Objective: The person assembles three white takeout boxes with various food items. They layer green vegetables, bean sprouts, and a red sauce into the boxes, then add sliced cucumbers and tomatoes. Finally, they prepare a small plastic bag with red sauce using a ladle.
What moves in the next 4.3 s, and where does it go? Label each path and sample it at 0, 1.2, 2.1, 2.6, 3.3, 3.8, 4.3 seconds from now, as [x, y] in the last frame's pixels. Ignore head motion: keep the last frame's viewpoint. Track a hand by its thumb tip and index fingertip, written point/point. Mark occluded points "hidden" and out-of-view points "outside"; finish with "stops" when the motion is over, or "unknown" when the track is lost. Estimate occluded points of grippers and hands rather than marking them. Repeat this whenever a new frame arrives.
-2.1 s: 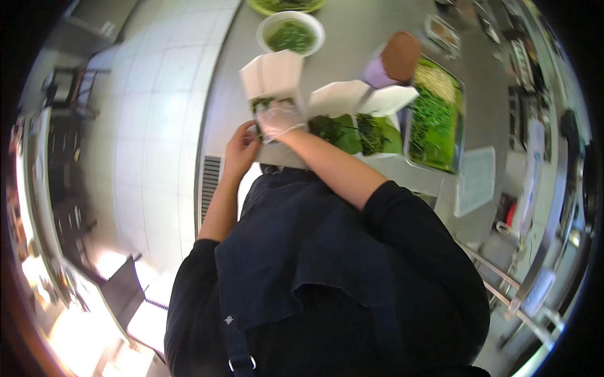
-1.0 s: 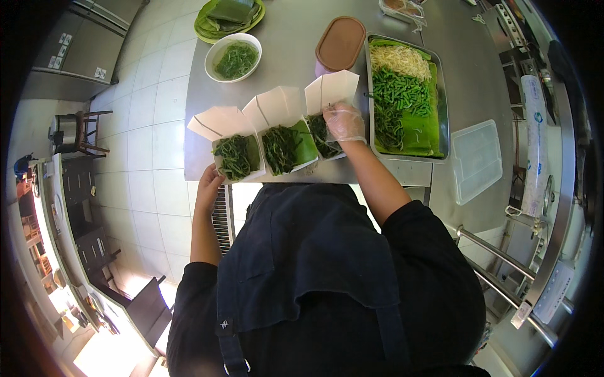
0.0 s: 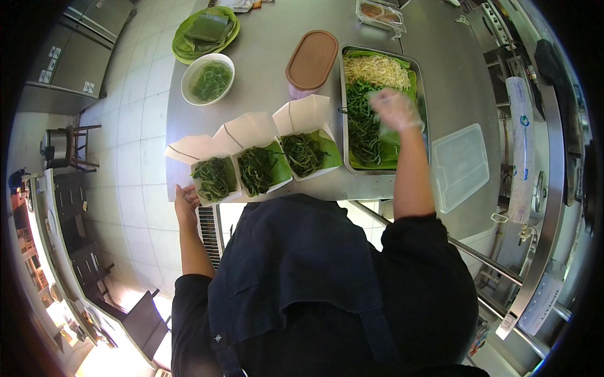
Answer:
handful of bean sprouts: hidden [399, 79] [409, 88] [325, 135] [315, 136] stops
right hand: [372, 99]/[379, 102] [401, 79]/[408, 68] [411, 81]/[411, 79] [328, 143]/[325, 130] [338, 134]/[336, 135] [387, 73]/[392, 62] [398, 76]/[401, 70]

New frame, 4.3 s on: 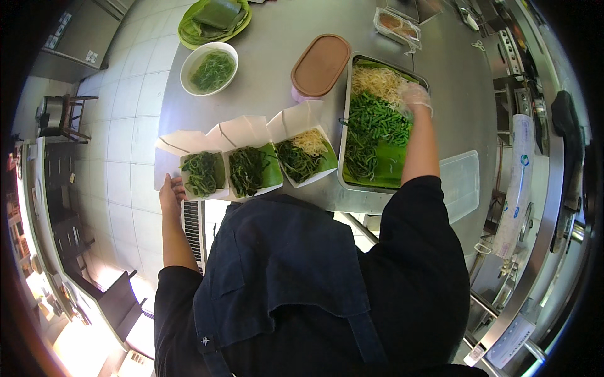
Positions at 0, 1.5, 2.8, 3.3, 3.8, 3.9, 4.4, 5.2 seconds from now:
handful of bean sprouts: [401, 92] [257, 157] [263, 156] stops
handful of bean sprouts: hidden hidden [373, 81] [377, 82] [406, 94] [411, 98] [261, 154] [218, 161]
left hand: [167, 174]/[180, 179] [178, 173]/[186, 175] [213, 239]/[215, 242] [213, 237]/[214, 241] [204, 233]/[205, 236] [199, 231]/[200, 233] [190, 191]/[193, 194] [200, 191]/[198, 195]
right hand: [403, 91]/[407, 84] [268, 157]/[263, 150] [378, 77]/[381, 69] [379, 79]/[381, 72] [410, 86]/[413, 82] [414, 88]/[417, 85] [251, 161]/[248, 145] [217, 164]/[215, 159]

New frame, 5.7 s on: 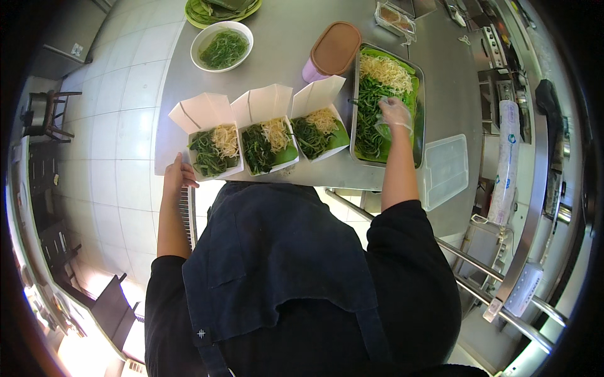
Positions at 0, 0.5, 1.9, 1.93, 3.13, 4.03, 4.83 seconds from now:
handful of cut green beans: hidden [384, 95] [361, 117] [353, 121] [334, 134] stops
handful of cut green beans: hidden hidden hidden hidden [366, 82] [392, 105] [278, 151]
right hand: [382, 102]/[389, 102] [385, 93]/[387, 87] [369, 112]/[367, 106] [360, 116]/[358, 111] [363, 90]/[373, 78] [394, 97]/[394, 89] [288, 153]/[283, 152]

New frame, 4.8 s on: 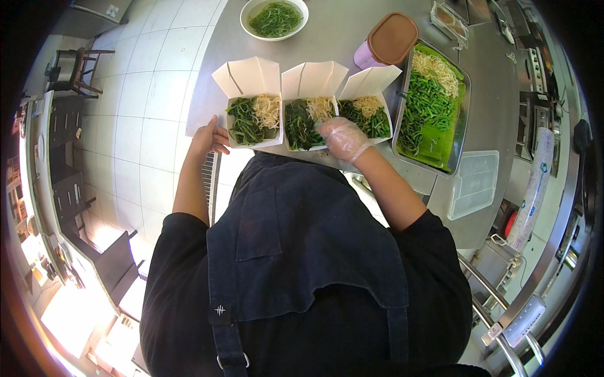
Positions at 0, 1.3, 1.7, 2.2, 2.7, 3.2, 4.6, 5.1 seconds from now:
handful of cut green beans: hidden [435, 100] [326, 127] stops
handful of cut green beans: hidden hidden hidden hidden [434, 110] [448, 111] [264, 132] [264, 132]
right hand: [329, 134]/[324, 132] [434, 101]/[434, 94] [331, 132]/[324, 121] [331, 134]/[329, 130] [429, 106]/[433, 107] [445, 109]/[451, 106] [325, 122]/[324, 119] [421, 98]/[427, 93]

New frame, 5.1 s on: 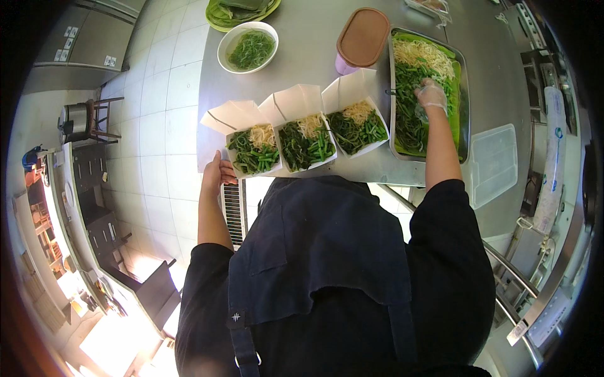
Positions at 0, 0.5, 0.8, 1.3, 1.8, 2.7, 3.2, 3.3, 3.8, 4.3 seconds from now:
white takeout box: [252, 148] [252, 148] [252, 148] [252, 148] [252, 148] [253, 149] [254, 146] [254, 144] [250, 141] [249, 134]
handful of bean sprouts: [359, 112] [359, 112] [359, 112] [359, 112] [359, 112] [357, 112] [355, 119] [355, 122] [359, 126] [359, 126]
handful of bean sprouts: [262, 136] [262, 136] [262, 136] [262, 136] [262, 136] [261, 135] [264, 133] [264, 131] [261, 131] [245, 145]
handful of cut green beans: [373, 129] [373, 129] [373, 129] [373, 129] [373, 129] [372, 129] [358, 142] [356, 145] [363, 148] [363, 148]
handful of cut green beans: [266, 157] [266, 157] [266, 157] [266, 157] [266, 157] [266, 157] [267, 155] [266, 153] [262, 153] [246, 165]
handful of cut green beans: [420, 90] [436, 92] [293, 138] [259, 154] [264, 154] [266, 152] [267, 150] [266, 149] [262, 149] [245, 161]
left hand: [216, 151]/[232, 166] [218, 150]/[233, 165] [221, 151]/[236, 165] [222, 150]/[238, 165] [220, 150]/[236, 164] [225, 153]/[230, 151] [232, 152]/[231, 142] [232, 149]/[231, 139] [226, 152]/[227, 147] [272, 239]/[271, 242]
right hand: [418, 88]/[424, 81] [431, 86]/[429, 80] [296, 142]/[294, 136] [262, 154]/[264, 150] [277, 154]/[274, 146] [378, 107]/[382, 107] [374, 121]/[374, 124] [371, 127]/[371, 128] [416, 81]/[413, 88] [425, 13]/[419, 12]

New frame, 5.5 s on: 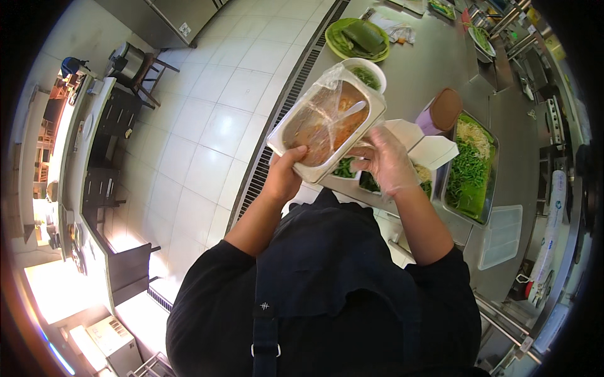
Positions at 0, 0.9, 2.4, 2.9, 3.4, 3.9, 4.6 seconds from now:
small metal pan of red sauce: [327, 123] [282, 163] [285, 163] [306, 153] [322, 156] [317, 157] [308, 162]
clear plastic wrap: [332, 102] [261, 135] [261, 147] [288, 138] [307, 143] [299, 147] [291, 152]
small plastic spoon: [350, 111] [304, 150] [299, 152] [344, 153] [337, 167] stops
left hand: [303, 149]/[306, 130] [261, 154]/[272, 147] [260, 141]/[280, 148] [278, 132]/[290, 134] [299, 137]/[306, 141] [292, 143]/[298, 145] [281, 147]/[287, 148]
right hand: [377, 127]/[360, 126] [247, 91]/[253, 92] [313, 161]/[312, 157] [356, 153]/[354, 149] [348, 168]/[348, 168] [354, 168]/[353, 168] [356, 173]/[354, 172]

